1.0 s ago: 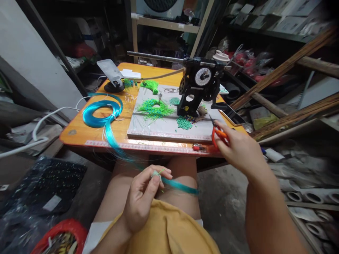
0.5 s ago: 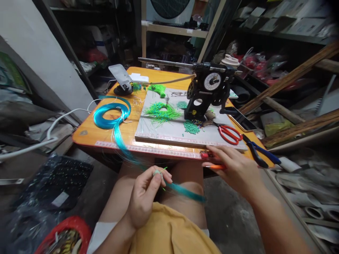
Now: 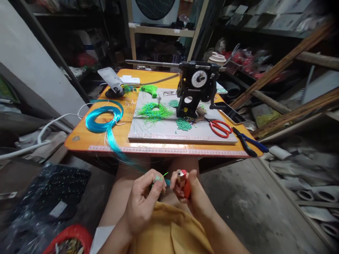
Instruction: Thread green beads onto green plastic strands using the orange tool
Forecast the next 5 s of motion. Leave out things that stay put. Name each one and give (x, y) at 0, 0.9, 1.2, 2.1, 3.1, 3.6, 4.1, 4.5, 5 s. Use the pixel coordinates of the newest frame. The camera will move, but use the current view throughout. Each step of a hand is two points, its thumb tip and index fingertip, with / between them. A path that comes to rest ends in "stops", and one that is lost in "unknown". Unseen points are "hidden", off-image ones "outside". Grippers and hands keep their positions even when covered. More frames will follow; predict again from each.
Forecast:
orange lighter with red top: (182, 178) (174, 179) (174, 179) (206, 147) (214, 147) stops
orange needle tool: (187, 188) (182, 190) (182, 190) (213, 157) (190, 176) (202, 175) (208, 168) (207, 161) (205, 160)
green plastic strand with beads: (164, 176) (168, 180) (168, 180) hidden (165, 184) (173, 167) (180, 161) (179, 155) (178, 150)
left hand: (160, 179)/(162, 195) (165, 183)/(167, 197) (167, 182)/(168, 196) (157, 167)/(166, 178) (164, 164)/(175, 163) (167, 173)/(166, 167) (174, 167)/(171, 160) (165, 157)/(165, 159) (168, 149)/(171, 152)
right hand: (186, 168)/(172, 188) (175, 167)/(169, 191) (175, 166)/(169, 191) (208, 151)/(204, 138) (169, 175)/(164, 173) (180, 166)/(178, 170) (188, 159)/(186, 165) (191, 153)/(190, 158) (193, 152)/(190, 151)

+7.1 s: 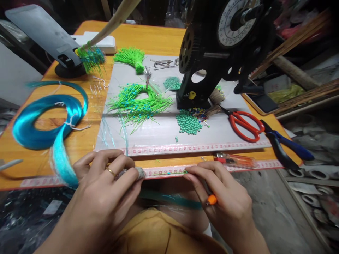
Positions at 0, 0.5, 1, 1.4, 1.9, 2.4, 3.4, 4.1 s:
orange needle tool: (212, 200) (222, 200) (232, 226) outside outside outside hidden hidden
green plastic strand with beads: (167, 174) (168, 174) (179, 189) (190, 234) (179, 250) (179, 239) hidden hidden
left hand: (136, 175)/(139, 180) (135, 176)/(140, 179) (167, 194)/(173, 178) (171, 225)/(180, 245) (165, 234)/outside (167, 236)/(178, 247) (171, 195)/(178, 212) unknown
right hand: (192, 173)/(187, 171) (198, 175)/(191, 170) (196, 189)/(190, 185) (194, 242)/(190, 235) (193, 251)/outside (190, 239)/(178, 247) (268, 228)/(268, 245) (224, 210)/(222, 218)

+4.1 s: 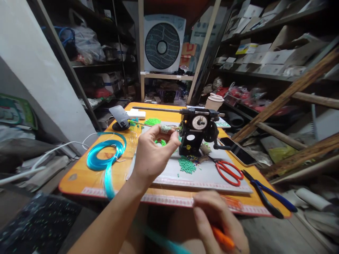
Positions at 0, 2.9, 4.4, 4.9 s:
orange needle tool: (225, 239) outside outside (186, 210)
right hand: (197, 203)/(194, 202) outside/(198, 245) outside (165, 205)/(171, 220)

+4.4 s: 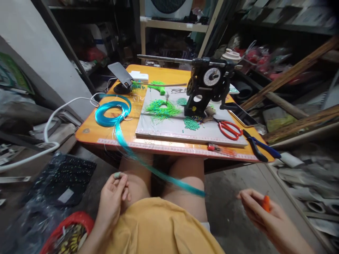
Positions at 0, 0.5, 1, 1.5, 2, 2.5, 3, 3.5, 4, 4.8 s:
orange needle tool: (266, 204) (192, 150) (168, 112) (180, 117) (177, 129) (185, 130) (198, 158) (203, 168) (212, 179) (218, 175)
green plastic strand with beads: hidden hidden hidden hidden hidden hidden (173, 147) (193, 160) (205, 175) (212, 167)
bunch of green strands with blue beads: (163, 109) (163, 109) (158, 109) (164, 117) (168, 118) stops
left hand: (131, 176)/(126, 179) (159, 176)/(161, 180) (160, 170)/(162, 178) (154, 157)/(154, 166) (154, 128)/(152, 133) (160, 121)/(159, 122) (169, 138)/(164, 144) (165, 164)/(162, 167) (172, 168)/(167, 169) (182, 168)/(177, 171)
right hand: (237, 190)/(236, 202) (173, 147)/(178, 158) (165, 112)/(162, 116) (176, 115)/(173, 118) (185, 122)/(177, 124) (186, 120)/(178, 120) (180, 147)/(174, 145) (184, 159)/(179, 162) (190, 174)/(189, 176) (196, 163)/(194, 166)

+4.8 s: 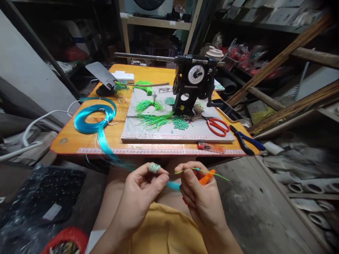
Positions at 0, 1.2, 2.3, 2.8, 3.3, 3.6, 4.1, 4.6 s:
orange needle tool: (207, 178) (198, 179) (196, 181) (196, 181) (195, 181) (196, 182) (198, 185) (195, 186)
green plastic strand with beads: (200, 170) (202, 182) (199, 183) (199, 183) (199, 183) (200, 184) (200, 187) (200, 193)
left hand: (169, 174)/(166, 177) (175, 185)/(169, 188) (173, 189)/(169, 189) (172, 190)/(169, 191) (171, 189)/(169, 191) (169, 186)/(167, 190) (167, 184)/(170, 188) (160, 188)/(159, 189)
right hand: (183, 167)/(183, 170) (179, 173)/(177, 166) (175, 177)/(174, 171) (174, 177)/(173, 171) (173, 178)/(172, 172) (173, 178)/(174, 172) (174, 177)/(177, 171) (171, 178)/(175, 167)

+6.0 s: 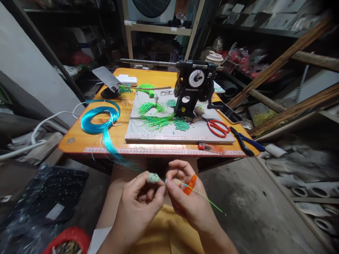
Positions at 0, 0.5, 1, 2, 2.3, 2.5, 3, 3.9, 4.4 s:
orange needle tool: (190, 184) (191, 183) (188, 183) (192, 184) (193, 179) (194, 176) (193, 143) (198, 163) (199, 168)
green plastic strand with beads: (196, 191) (198, 191) (189, 186) (182, 175) (181, 174) (180, 174) (162, 158) (165, 172) (169, 180)
left hand: (163, 188)/(160, 190) (160, 186)/(156, 188) (164, 192)/(163, 185) (170, 187)/(165, 195) (166, 187)/(162, 198) (168, 186)/(165, 190) (159, 161)/(160, 162) (163, 172)/(157, 184) (168, 181)/(159, 191)
right hand: (168, 177)/(171, 166) (168, 177)/(171, 165) (167, 182)/(167, 166) (175, 177)/(174, 181) (177, 173)/(177, 178) (178, 170)/(177, 175) (174, 142)/(172, 145) (172, 161)/(174, 161) (174, 171)/(180, 166)

